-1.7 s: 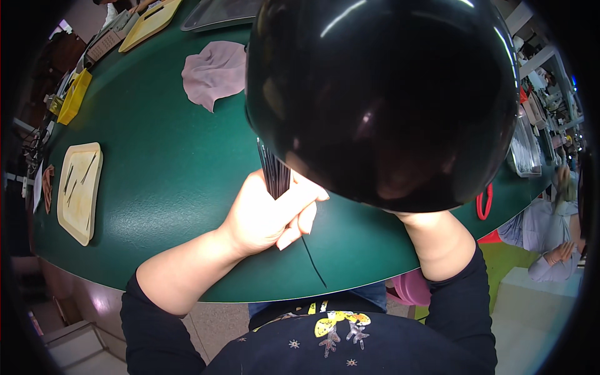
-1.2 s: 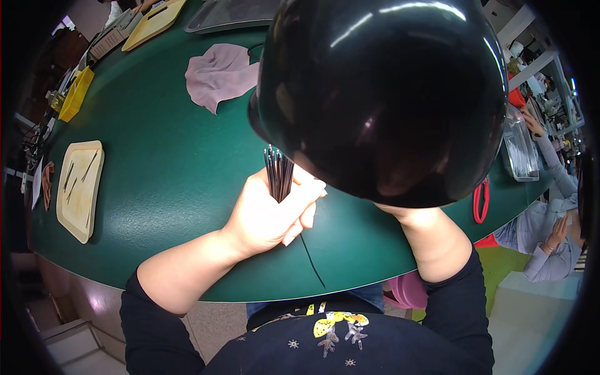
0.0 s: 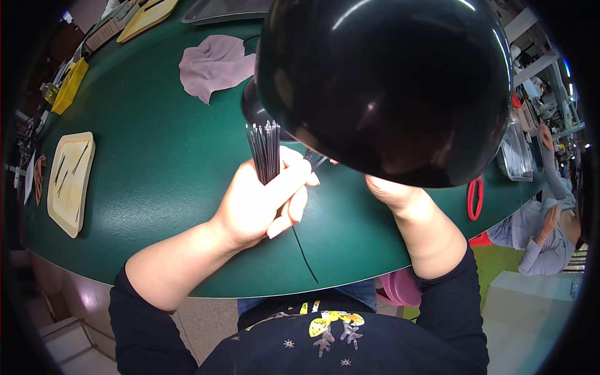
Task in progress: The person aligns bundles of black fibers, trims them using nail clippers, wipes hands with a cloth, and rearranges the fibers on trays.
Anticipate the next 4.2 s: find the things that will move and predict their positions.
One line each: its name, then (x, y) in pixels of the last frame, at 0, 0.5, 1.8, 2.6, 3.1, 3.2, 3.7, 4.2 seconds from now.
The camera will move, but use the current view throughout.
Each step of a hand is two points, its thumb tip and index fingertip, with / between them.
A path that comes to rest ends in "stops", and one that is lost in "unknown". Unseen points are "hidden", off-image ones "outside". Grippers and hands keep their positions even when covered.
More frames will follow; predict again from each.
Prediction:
bundle of black fibers: (266, 155) (270, 161) (270, 155) (290, 169) (266, 159) (269, 170) (259, 172) (262, 182)
left hand: (303, 170)/(308, 185) (308, 172)/(313, 185) (306, 171)/(312, 184) (319, 189)/(319, 200) (306, 177)/(304, 190) (312, 178)/(307, 196) (309, 185)/(302, 210) (301, 188)/(298, 209)
right hand: (344, 160)/(351, 125) (343, 153)/(344, 124) (349, 153)/(341, 142) (319, 168)/(307, 166) (325, 177)/(317, 154) (322, 171)/(318, 141) (345, 172)/(339, 143) (339, 157)/(344, 122)

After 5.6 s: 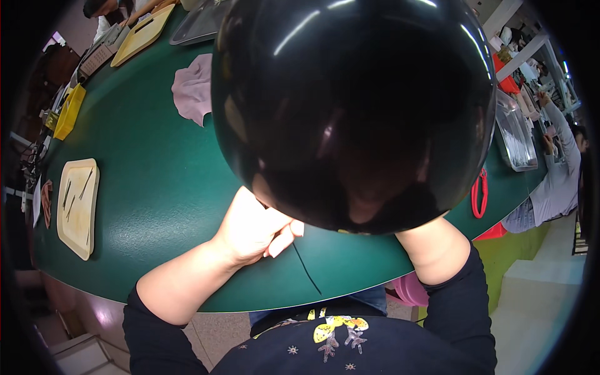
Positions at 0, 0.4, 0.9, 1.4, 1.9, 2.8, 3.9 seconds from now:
bundle of black fibers: (263, 204) (253, 203) (257, 204) (264, 199) (260, 189) (263, 187) hidden
left hand: (291, 208)/(296, 226) (282, 194)/(302, 200) (288, 202)/(303, 207) (301, 202)/(300, 227) (298, 204)/(296, 239) (300, 199)/(300, 231) (288, 209)/(293, 205)
right hand: (312, 182)/(307, 141) (329, 171)/(317, 154) (349, 164)/(338, 147) (325, 175)/(319, 167) (334, 178)/(326, 168) (327, 179)/(317, 150) (331, 178)/(313, 151)

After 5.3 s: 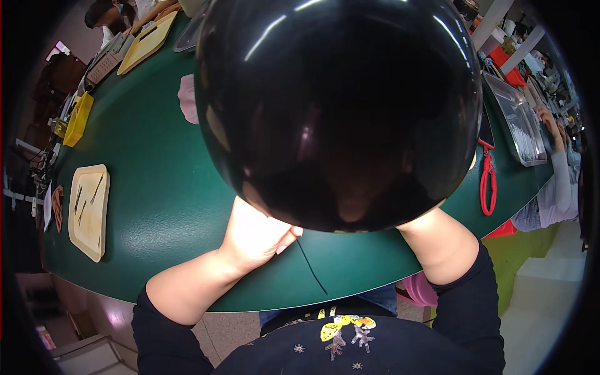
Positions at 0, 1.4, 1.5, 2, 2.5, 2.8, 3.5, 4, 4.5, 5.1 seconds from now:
bundle of black fibers: hidden (258, 202) (263, 202) (261, 202) (283, 196) hidden hidden hidden hidden hidden
left hand: (295, 201)/(305, 214) (289, 215)/(289, 236) (291, 218)/(290, 238) (290, 217)/(290, 240) (313, 201)/(327, 230) (312, 218)/(315, 209) (304, 200)/(299, 203) (295, 197)/(301, 202) (296, 197)/(299, 202) (304, 195)/(300, 200)
right hand: (328, 169)/(324, 140) (338, 149)/(328, 92) (347, 147)/(337, 90) (331, 156)/(317, 102) (366, 127)/(350, 76) (355, 121)/(340, 76) (367, 118)/(348, 75) (376, 117)/(356, 76) (362, 112)/(343, 76) (384, 111)/(360, 74)

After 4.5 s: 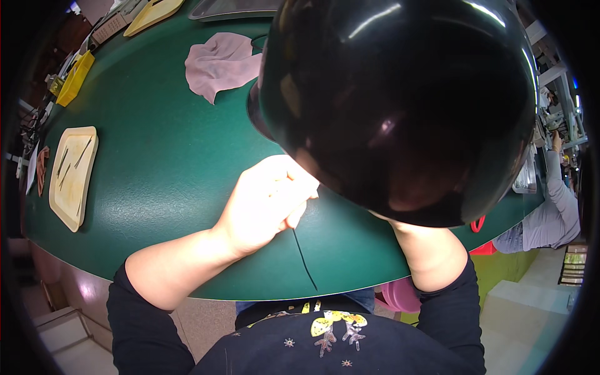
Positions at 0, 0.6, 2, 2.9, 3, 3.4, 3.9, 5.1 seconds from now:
bundle of black fibers: hidden hidden (302, 219) (293, 225) (304, 224) (305, 225) (301, 221) (410, 96)
left hand: (305, 184)/(307, 190) (314, 183)/(308, 188) (312, 188)/(309, 189) (306, 188)/(309, 200) (310, 191)/(307, 200) (314, 189)/(301, 187) (310, 190)/(302, 189) (282, 208)/(286, 207)
right hand: (394, 109)/(378, 70) (417, 112)/(397, 72) (425, 112)/(401, 76) (421, 111)/(394, 79) (422, 108)/(393, 77) (417, 106)/(388, 77) (375, 129)/(347, 111) (396, 104)/(406, 91)

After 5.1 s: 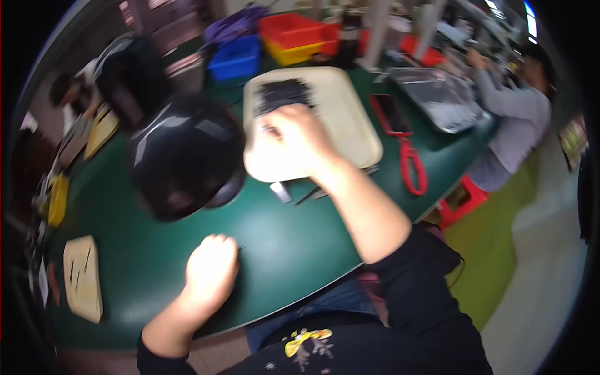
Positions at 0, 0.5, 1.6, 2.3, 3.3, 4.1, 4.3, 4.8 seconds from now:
single black fiber: hidden (202, 247) (209, 236) (213, 232) (189, 249) stops
metal nail clippers: hidden (303, 193) (303, 193) (302, 219) (233, 249) (230, 250) (230, 250) (237, 251)
left hand: (227, 259)/(226, 257) (212, 230)/(211, 219) (219, 231)/(220, 221) (220, 232)/(222, 223) (219, 240)/(211, 237) stops
right hand: (264, 142)/(267, 128) (219, 211)/(216, 214) (298, 129)/(291, 130) (295, 236)/(294, 226) (244, 265)/(226, 231) (238, 254)/(227, 235) (238, 255)/(227, 236) (242, 256)/(232, 242)

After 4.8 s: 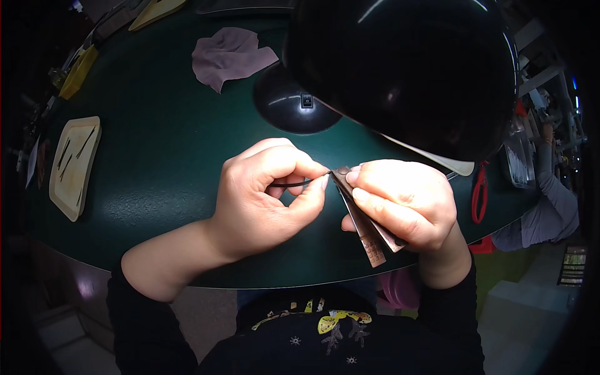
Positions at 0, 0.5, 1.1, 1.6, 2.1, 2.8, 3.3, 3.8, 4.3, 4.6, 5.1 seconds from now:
single black fiber: (298, 184) (300, 184) (302, 181) (300, 176) (324, 152) (331, 144) (363, 136) (392, 130) (416, 125) stops
metal nail clippers: (364, 210) (365, 210) (383, 202) (386, 155) hidden hidden (408, 175) stops
pink cloth: (230, 56) (230, 56) (230, 56) (230, 56) (230, 56) (230, 56) (243, 46) (228, 69) (309, 220) (365, 323) (316, 266)
left hand: (318, 181)/(318, 176) (317, 182)/(319, 178) (320, 181)/(324, 177) (325, 177)/(328, 167) (318, 168)/(319, 154) (292, 134)/(295, 126) (237, 67)/(221, 46) (245, 92)/(233, 83) (322, 271)/(339, 265) (338, 303)/(348, 297) (273, 251)/(292, 227)
right hand: (349, 214)/(362, 195) (349, 215)/(361, 194) (355, 211)/(382, 178) (390, 178)/(395, 155) (382, 166)/(392, 162) (365, 166)/(360, 162) (394, 113)/(396, 98) (306, 160)/(304, 144) (335, 244)/(335, 226) (368, 241)/(372, 221) (356, 266)/(374, 230)

